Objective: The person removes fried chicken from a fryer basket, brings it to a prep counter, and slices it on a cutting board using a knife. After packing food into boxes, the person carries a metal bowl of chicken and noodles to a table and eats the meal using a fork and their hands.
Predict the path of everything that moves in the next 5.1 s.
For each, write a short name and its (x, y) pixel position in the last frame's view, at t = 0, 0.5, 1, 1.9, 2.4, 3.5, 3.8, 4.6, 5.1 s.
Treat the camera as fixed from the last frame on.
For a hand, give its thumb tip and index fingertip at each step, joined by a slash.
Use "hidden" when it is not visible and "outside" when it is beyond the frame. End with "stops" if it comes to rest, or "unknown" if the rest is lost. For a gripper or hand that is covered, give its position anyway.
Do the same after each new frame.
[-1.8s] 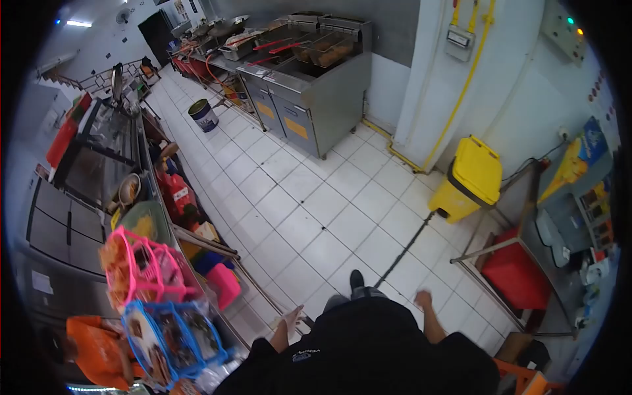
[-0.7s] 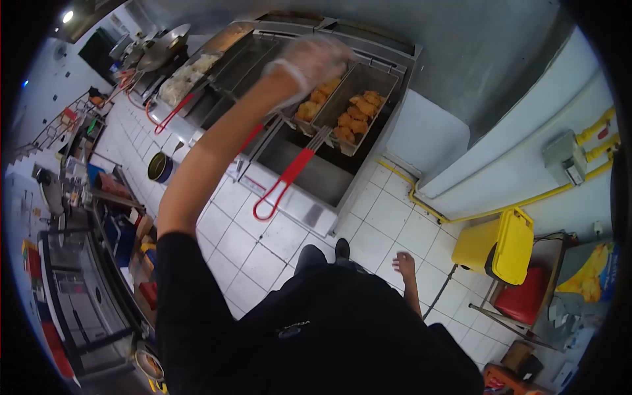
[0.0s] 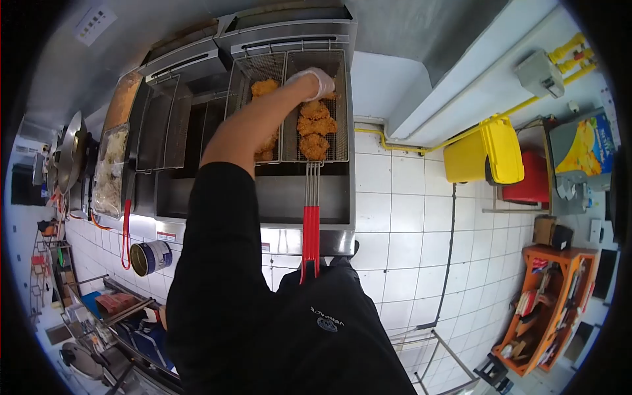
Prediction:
breaded fried chicken fillet: (314, 110) (320, 110) (322, 109) (323, 101) (317, 104) (332, 117) (328, 94) (325, 83) (264, 94)
left hand: (310, 95)/(313, 92) (309, 104)/(315, 99) (308, 105)/(314, 97) (306, 106)/(300, 98) (303, 106)/(302, 91) (325, 130)/(324, 100) (313, 106)/(320, 76) (318, 86)/(316, 82) (252, 112)/(250, 88)
right hand: (375, 325)/(376, 324) (387, 304)/(385, 304) (369, 314)/(371, 314) (369, 316)/(367, 316) (376, 312)/(375, 312) (369, 313)/(368, 312) (368, 313)/(367, 313) (374, 311)/(373, 311) (374, 307)/(375, 307)

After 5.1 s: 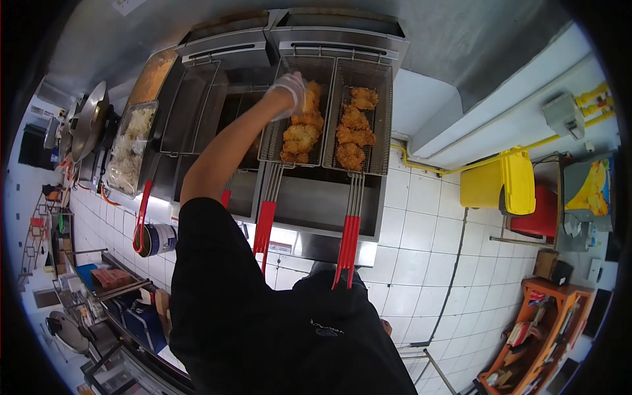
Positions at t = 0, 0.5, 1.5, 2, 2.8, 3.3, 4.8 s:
breaded fried chicken fillet: (310, 96) (307, 93) (268, 64) (395, 249) (508, 368) outside outside
breaded fried chicken fillet: hidden (311, 111) (298, 62) (422, 195) (509, 364) outside outside
left hand: (296, 112)/(295, 87) (305, 126)/(306, 116) (266, 70)/(278, 59) (398, 242)/(440, 195) (517, 365)/(515, 363) outside outside
right hand: (381, 319)/(381, 319) (381, 318)/(379, 319) (379, 316)/(377, 316) (395, 308)/(393, 308) (449, 374)/(446, 373) (472, 393)/(471, 390) outside

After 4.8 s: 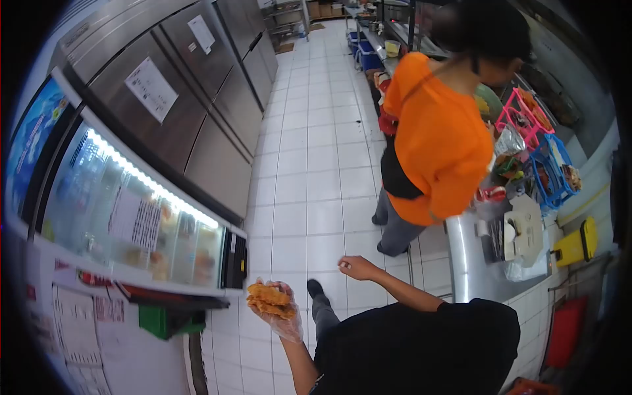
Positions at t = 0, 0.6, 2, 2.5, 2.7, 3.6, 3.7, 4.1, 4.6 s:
breaded fried chicken fillet: (271, 307) (280, 98) (430, 71) (431, 71) (430, 65) (431, 79) (432, 79) (432, 72) (428, 84)
breaded fried chicken fillet: (269, 293) (284, 98) hidden hidden hidden (430, 74) stops
yellow-handled knife: hidden (388, 40) (420, 38) (418, 39) (418, 45) (423, 45) (423, 46) (424, 52) (428, 55)
left hand: (250, 302)/(258, 281) (270, 88)/(285, 88) (432, 70)/(432, 68) (429, 74)/(434, 71) (427, 67)/(432, 61) (422, 78)/(430, 77) (424, 78)/(430, 77) (436, 72)/(436, 75) (442, 88)/(440, 90)
right hand: (341, 268)/(340, 264) (339, 142)/(339, 144) (402, 72)/(404, 78) (398, 68)/(399, 74) (396, 67)/(397, 71) (408, 67)/(406, 71) (409, 67)/(406, 72) (412, 72)/(410, 77) (413, 77)/(410, 83)

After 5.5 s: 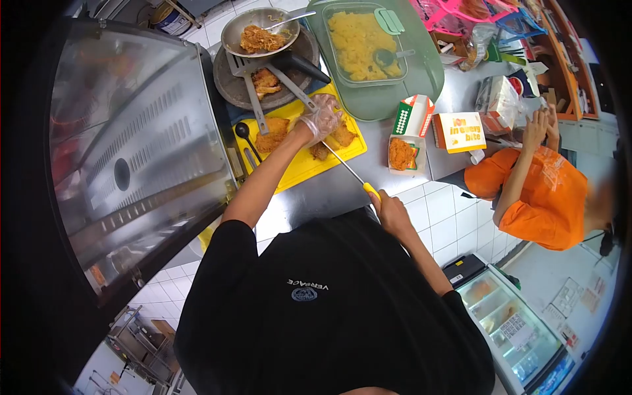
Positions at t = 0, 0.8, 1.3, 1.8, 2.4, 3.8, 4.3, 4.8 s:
breaded fried chicken fillet: (332, 139) (332, 141) (332, 143) (331, 141) (332, 143) (327, 135) (339, 143) (480, 169)
yellow-handled knife: (351, 171) (346, 175) (370, 166) (364, 163) (367, 160) (370, 174) (353, 190) (470, 212)
left hand: (340, 114)/(338, 107) (334, 117)/(332, 105) (362, 110)/(350, 116) (357, 104)/(348, 108) (356, 102)/(353, 105) (330, 149)/(309, 126) (347, 150)/(325, 129) (481, 177)/(481, 151)
right hand: (370, 195)/(378, 200) (366, 198)/(374, 202) (391, 193)/(397, 198) (387, 190)/(390, 193) (388, 186)/(392, 194) (392, 190)/(391, 211) (373, 196)/(368, 219) (480, 223)/(472, 241)

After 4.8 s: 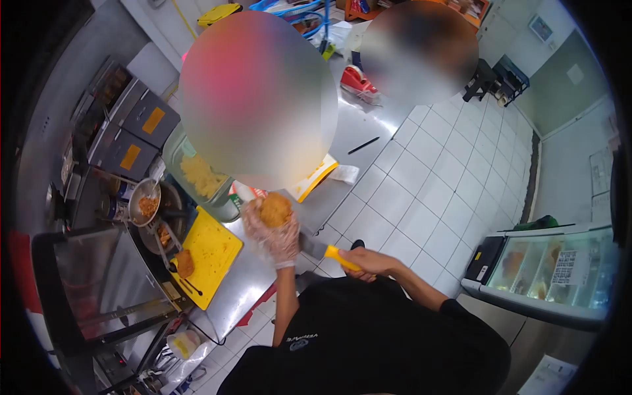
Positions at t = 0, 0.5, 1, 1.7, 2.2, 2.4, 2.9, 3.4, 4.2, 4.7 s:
breaded fried chicken fillet: (275, 210) (402, 60) (392, 30) (386, 39) (384, 44) (383, 45) (383, 45) hidden hidden hidden
breaded fried chicken fillet: (185, 263) (185, 263) (185, 263) (185, 263) (185, 263) (185, 263) (185, 263) (183, 263) (196, 261) (204, 258)
yellow-handled knife: (318, 248) (421, 97) (419, 49) (419, 38) (416, 39) (413, 46) (334, 184) (250, 242) (211, 266) (211, 263)
left hand: (295, 213)/(253, 200) (412, 70)/(385, 51) (398, 37)/(381, 31) (392, 43)/(386, 40) (389, 51)/(384, 50) (394, 60)/(387, 56) (307, 255)/(293, 269) (201, 273)/(180, 273) (188, 271)/(180, 263) (192, 267)/(184, 252)
right hand: (340, 250)/(351, 271) (437, 105)/(438, 125) (432, 50)/(439, 62) (438, 40)/(446, 48) (437, 42)/(444, 50) (440, 50)/(446, 57) (376, 173)/(378, 178) (292, 238)/(288, 229) (224, 271)/(237, 266) (220, 269)/(237, 267)

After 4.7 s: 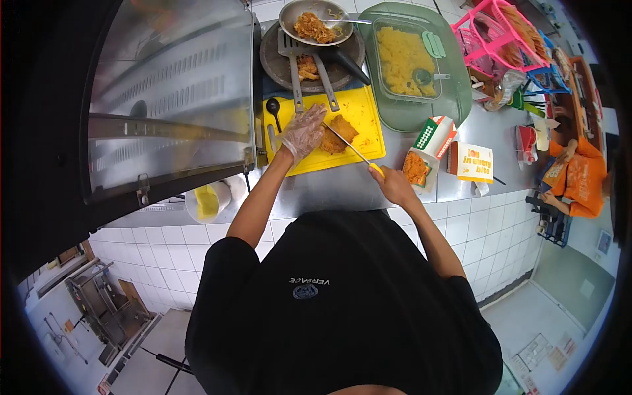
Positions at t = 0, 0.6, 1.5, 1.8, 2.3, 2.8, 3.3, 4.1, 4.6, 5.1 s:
breaded fried chicken fillet: (338, 134) (336, 134) (340, 136) (342, 135) (341, 133) (341, 135) (338, 131) (341, 138) (389, 173) (516, 222)
yellow-handled knife: (357, 152) (348, 157) (373, 153) (370, 153) (362, 158) (372, 155) (377, 161) (360, 180) (405, 219) (501, 254)
left hand: (321, 133)/(323, 110) (314, 136)/(315, 114) (334, 137)/(340, 112) (336, 140)/(336, 115) (336, 141)/(337, 114) (336, 137)/(339, 112) (334, 147)/(321, 119) (354, 147)/(328, 126) (404, 183)/(392, 155) (516, 234)/(528, 212)
right hand: (371, 171)/(379, 179) (364, 174)/(372, 183) (390, 173)/(397, 184) (389, 173)/(398, 186) (376, 179)/(381, 188) (387, 175)/(393, 189) (387, 183)/(392, 192) (375, 187)/(373, 209) (419, 222)/(413, 245) (502, 261)/(491, 275)

